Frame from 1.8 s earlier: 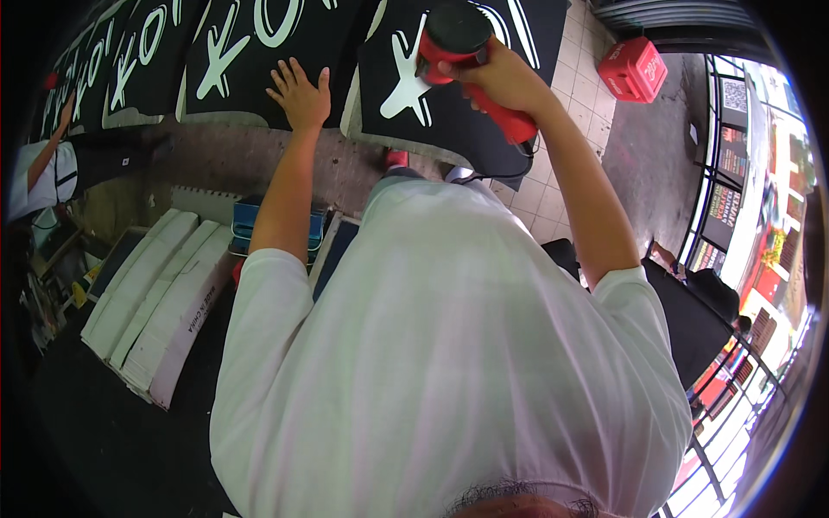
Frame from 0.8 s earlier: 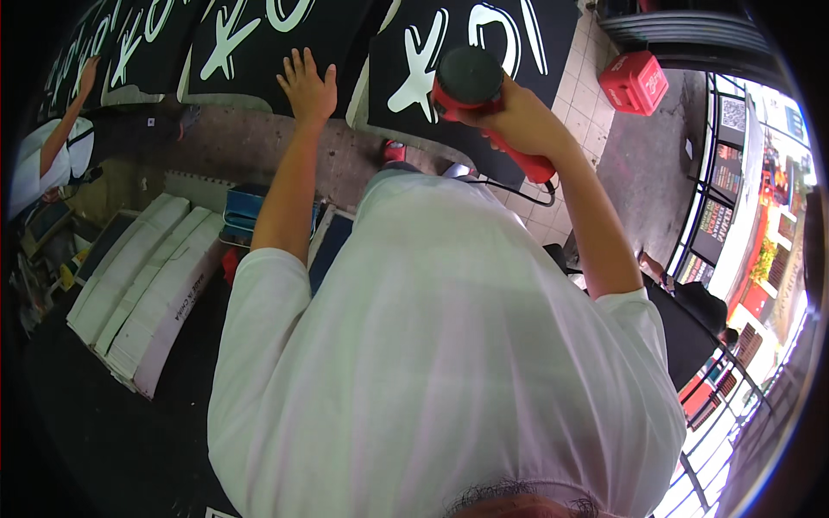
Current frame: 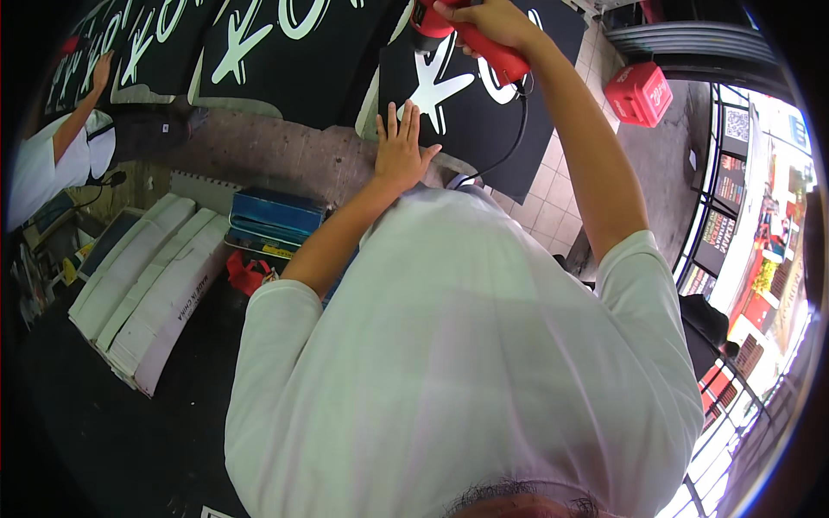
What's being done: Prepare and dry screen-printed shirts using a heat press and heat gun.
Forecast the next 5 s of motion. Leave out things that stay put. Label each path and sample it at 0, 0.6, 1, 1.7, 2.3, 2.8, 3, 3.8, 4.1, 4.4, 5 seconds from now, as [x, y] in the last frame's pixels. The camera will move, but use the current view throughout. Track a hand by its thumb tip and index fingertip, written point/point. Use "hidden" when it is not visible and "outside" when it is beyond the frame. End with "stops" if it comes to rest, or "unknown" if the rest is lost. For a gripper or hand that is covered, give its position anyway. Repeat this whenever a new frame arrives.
red and black corded heat gun: [456, 23] [488, 11] [526, 48] [563, 54] [560, 7] outside outside [523, 56] [526, 34] [528, 13] outside
left hand: [440, 146]/[415, 105] [452, 145]/[429, 105] [497, 204]/[497, 195] [581, 156]/[575, 157] [538, 150]/[534, 143] [491, 136]/[474, 120] [492, 136]/[475, 118] [457, 128]/[434, 116] [439, 118]/[414, 104] [450, 112]/[427, 97] [493, 133]/[470, 111]
right hand: [430, 9]/outside outside [519, 51]/[522, 29] [562, 63]/[545, 31] [548, 2]/outside outside outside [530, 72]/[505, 33] [525, 44]/[509, 7] [527, 28]/[510, 3] outside

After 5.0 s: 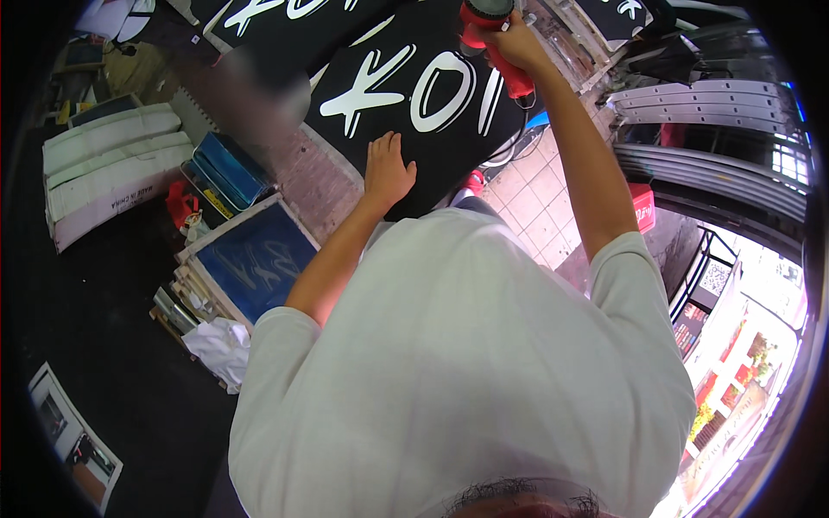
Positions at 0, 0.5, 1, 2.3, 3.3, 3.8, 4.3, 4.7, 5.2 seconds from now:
red and black corded heat gun: [490, 28] [499, 37] [512, 69] [444, 64] [525, 29] [537, 40] [531, 68] [531, 102] [526, 112]
left hand: [411, 162]/[397, 132] [407, 155]/[393, 133] [392, 142]/[385, 131] [378, 127]/[354, 105] [375, 119]/[342, 97] [371, 118]/[337, 97] [379, 119]/[348, 93] [385, 121]/[355, 94] [397, 110]/[376, 79]
right hand: [471, 32]/[491, 16] [482, 44]/[500, 26] [499, 69]/[507, 63] [431, 72]/[444, 43] [512, 22]/[527, 21] [525, 29]/[535, 34] [514, 62]/[530, 56] [511, 105]/[530, 91] [509, 117]/[531, 97]

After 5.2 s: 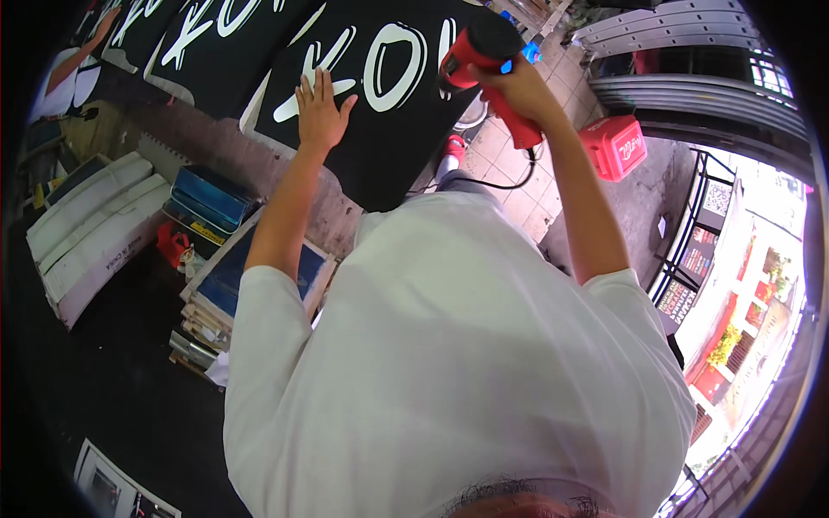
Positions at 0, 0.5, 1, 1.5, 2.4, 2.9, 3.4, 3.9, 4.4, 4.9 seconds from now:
red and black corded heat gun: [484, 65] [486, 25] [486, 5] [478, 26] [473, 34] [609, 44] [717, 134] [709, 77] outside hidden
left hand: [353, 95]/[324, 70] [347, 81]/[309, 63] [404, 133]/[378, 99] [397, 129]/[369, 98] [398, 146]/[390, 129] [468, 174]/[459, 171] [500, 137]/[482, 149] [592, 60]/[581, 63] [590, 12]/[581, 13] [594, 6]/[592, 10]
right hand: [466, 74]/[486, 48] [468, 29]/[491, 14] [471, 7]/outside [472, 33]/[477, 16] [460, 44]/[471, 20] [626, 55]/[605, 47] [716, 156]/[708, 135] [710, 92]/[700, 80] outside unknown

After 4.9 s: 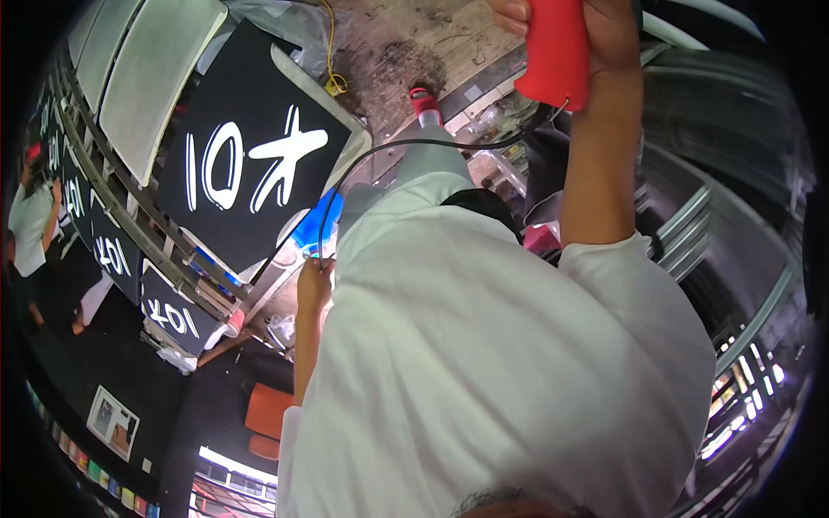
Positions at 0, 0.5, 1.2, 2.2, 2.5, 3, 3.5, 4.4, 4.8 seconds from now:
red and black corded heat gun: [554, 39] [155, 56] [151, 207] [151, 230] [157, 230] [150, 212] [145, 161] [151, 216] [172, 231]
left hand: [329, 263]/[328, 264] [371, 228]/[375, 226] [429, 229]/[433, 229] [181, 262]/[188, 237] [190, 250]/[194, 229] [200, 212]/[206, 193] [238, 145]/[253, 145] [242, 174]/[273, 175] [269, 183]/[290, 200]
right hand: outside [145, 53]/[200, 48] [156, 226]/[158, 217] [160, 245]/[162, 227] [163, 246]/[166, 227] [155, 226]/[158, 212] [145, 176]/[149, 162] [159, 227]/[157, 219] [179, 240]/[183, 227]

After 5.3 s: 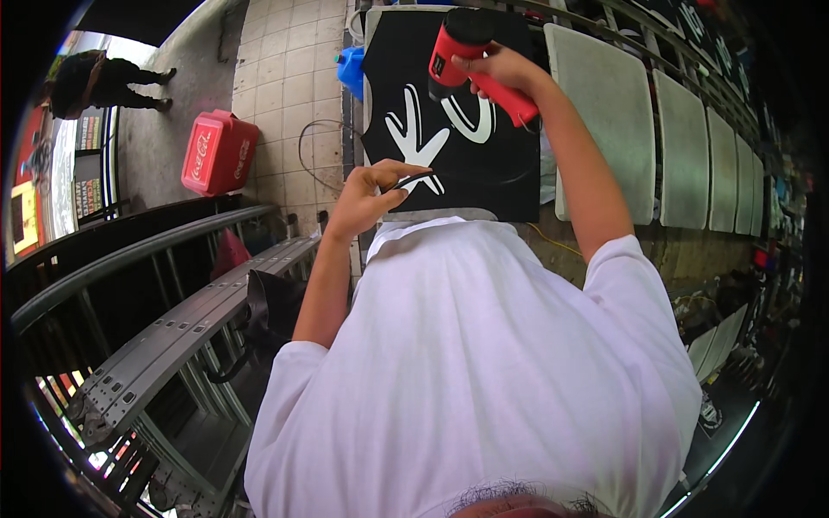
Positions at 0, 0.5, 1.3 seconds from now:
red and black corded heat gun: [464, 60] [497, 116] [510, 43]
left hand: [402, 197]/[396, 202] [420, 206]/[402, 211] [416, 166]/[403, 176]
right hand: [448, 69]/[458, 54] [481, 126]/[495, 106] [492, 43]/[507, 35]

